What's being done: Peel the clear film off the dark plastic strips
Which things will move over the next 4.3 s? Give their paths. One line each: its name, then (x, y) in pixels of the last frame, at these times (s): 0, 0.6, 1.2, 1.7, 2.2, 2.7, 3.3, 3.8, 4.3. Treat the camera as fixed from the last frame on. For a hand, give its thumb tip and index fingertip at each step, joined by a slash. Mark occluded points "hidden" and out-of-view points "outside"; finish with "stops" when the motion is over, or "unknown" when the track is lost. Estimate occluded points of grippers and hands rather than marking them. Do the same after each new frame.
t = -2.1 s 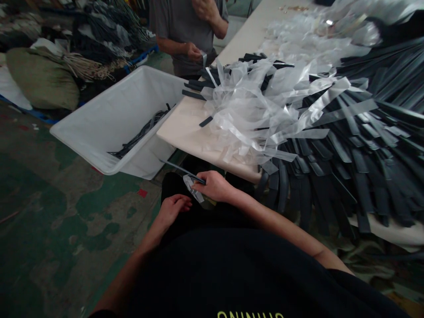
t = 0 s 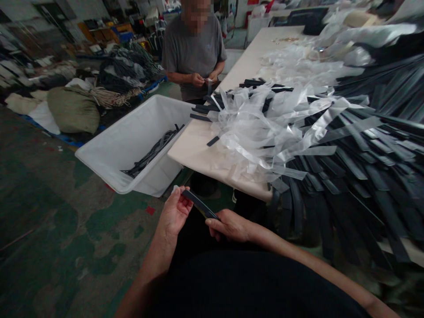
dark plastic strip: (202, 207) (203, 203) (202, 209) (197, 205) (181, 204) (199, 217) (204, 210) (206, 209) (205, 206)
clear film sleeve: (176, 190) (177, 189) (181, 193) (165, 192) (143, 200) (172, 212) (182, 208) (180, 206) (181, 203)
left hand: (179, 185)/(179, 189) (180, 184)/(180, 187) (194, 200)/(195, 199) (180, 194)/(180, 195) (166, 200)/(166, 198) (191, 214)/(193, 213) (193, 210)/(196, 208) (193, 204)/(197, 205) (194, 203)/(199, 203)
right hand: (207, 219)/(214, 237) (206, 219)/(212, 235) (204, 221)/(211, 238) (212, 214)/(217, 223) (202, 210)/(207, 220) (201, 216)/(210, 221) (205, 212)/(215, 219) (211, 207)/(216, 215) (210, 204)/(216, 210)

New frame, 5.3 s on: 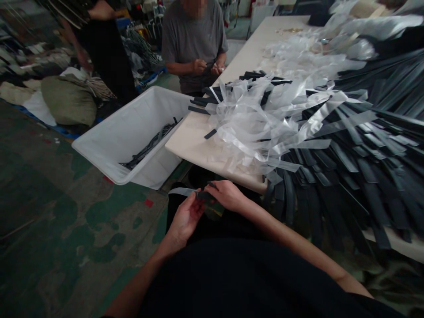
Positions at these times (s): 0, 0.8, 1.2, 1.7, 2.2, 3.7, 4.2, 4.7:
dark plastic strip: (204, 194) (200, 214) (183, 222) (199, 193) (207, 192) (208, 188) (145, 162) outside
clear film sleeve: (185, 192) (190, 208) (175, 218) (198, 191) (203, 196) hidden (139, 159) outside
left hand: (194, 192)/(199, 192) (169, 190)/(177, 188) (142, 179)/(143, 174) (204, 195)/(206, 186) (204, 201)/(209, 202) (199, 201)/(192, 210) (38, 127)/(53, 149) unknown
right hand: (206, 185)/(207, 194) (208, 217)/(206, 220) (203, 206)/(206, 207) (198, 187)/(202, 190) (202, 185)/(201, 192) (211, 186)/(212, 195) unknown

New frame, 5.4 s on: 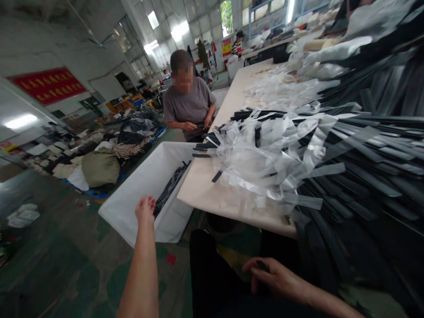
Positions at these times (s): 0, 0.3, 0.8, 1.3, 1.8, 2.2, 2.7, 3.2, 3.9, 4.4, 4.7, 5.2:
dark plastic strip: hidden hidden (254, 251) (378, 213) (357, 215) (295, 222) (245, 196) (242, 184) (240, 182) (249, 187) (251, 187) (275, 185)
clear film sleeve: hidden hidden hidden hidden (286, 174) (212, 216) (246, 285) (226, 238) (215, 245) (86, 256) (138, 267) (170, 243)
left hand: (148, 191)/(151, 193) (235, 248)/(236, 237) (215, 214)/(216, 211) (323, 256)/(316, 237) (281, 182)/(279, 186) (239, 227)/(241, 227) (215, 240)/(217, 222) (221, 256)/(223, 244) (203, 261)/(202, 273) (83, 258)/(96, 253) (150, 243)/(153, 242) (180, 238)/(182, 239)
right hand: (248, 269)/(243, 273) (241, 276)/(236, 278) (280, 285)/(281, 297) (374, 228)/(342, 232) (352, 226)/(326, 230) (281, 231)/(263, 245) (228, 221)/(227, 224) (228, 207)/(228, 209) (229, 202)/(226, 206) (238, 194)/(232, 194) (240, 192)/(233, 190) (265, 194)/(252, 188)

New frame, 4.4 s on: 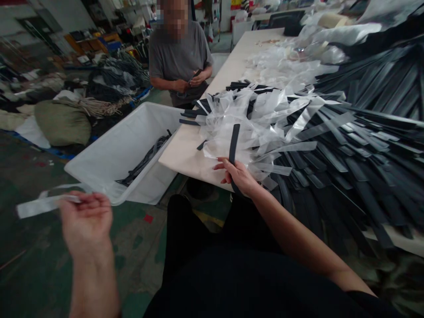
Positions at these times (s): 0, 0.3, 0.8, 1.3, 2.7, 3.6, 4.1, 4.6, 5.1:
dark plastic strip: (233, 155) (234, 154) (256, 151) (194, 208) (194, 211) (194, 211) (193, 211) (200, 214) (189, 218)
clear film sleeve: (50, 202) (115, 216) (150, 198) (157, 197) (164, 206) (175, 208) (169, 210) (169, 207) (172, 207)
left hand: (46, 204)/(63, 200) (128, 197)/(131, 196) (159, 195)/(161, 196) (165, 195)/(166, 194) (175, 210)/(176, 206) (187, 211)/(189, 209) (178, 212)/(179, 209) (176, 210)/(178, 207) (178, 212)/(183, 211)
right hand: (222, 160)/(215, 160) (224, 157)/(217, 157) (248, 157)/(237, 153) (195, 219)/(202, 237) (200, 212)/(189, 202) (197, 213)/(187, 201) (196, 215)/(187, 202) (199, 231)/(185, 217) (187, 224)/(182, 226)

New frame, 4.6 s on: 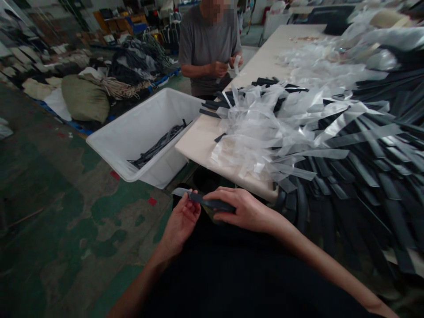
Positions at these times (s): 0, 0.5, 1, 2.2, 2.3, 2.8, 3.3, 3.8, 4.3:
dark plastic strip: (211, 203) (201, 205) (177, 225) (212, 192) (205, 192) (169, 204) (138, 115) (156, 144) hidden
clear film sleeve: (181, 192) (185, 192) (166, 222) (210, 206) (203, 208) (161, 205) (134, 117) (156, 144) hidden
clear film sleeve: hidden hidden hidden hidden hidden hidden hidden (217, 156) (150, 141)
left hand: (188, 196)/(190, 193) (191, 197)/(196, 197) (105, 196)/(107, 186) (217, 196)/(221, 198) (208, 197)/(213, 201) (116, 203)/(122, 202) (111, 145)/(113, 146) (218, 162)/(215, 161) (95, 139)/(107, 145)
right hand: (213, 218)/(200, 202) (202, 208)/(196, 210) (246, 210)/(238, 221) (220, 154)/(209, 160) (219, 154)/(209, 157) (266, 159)/(257, 161) (233, 62)/(234, 48) (237, 156)/(237, 138) (236, 152)/(239, 137)

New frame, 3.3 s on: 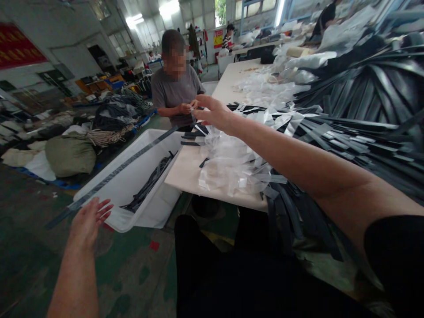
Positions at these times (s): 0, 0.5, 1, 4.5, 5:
dark plastic strip: (123, 168) (143, 189) hidden hidden hidden
clear film sleeve: (119, 170) (143, 189) hidden hidden hidden
clear film sleeve: hidden (203, 181) (138, 186) (300, 227) (255, 224)
bunch of dark plastic strips: hidden hidden hidden (303, 193) (344, 202)
left hand: (100, 199)/(102, 199) (206, 186)/(204, 187) (84, 200)/(96, 203) (315, 234)/(311, 239) unknown
right hand: (192, 111)/(190, 101) (218, 179)/(214, 163) (220, 172)/(219, 159) (308, 277)/(301, 271) (383, 173)/(355, 166)

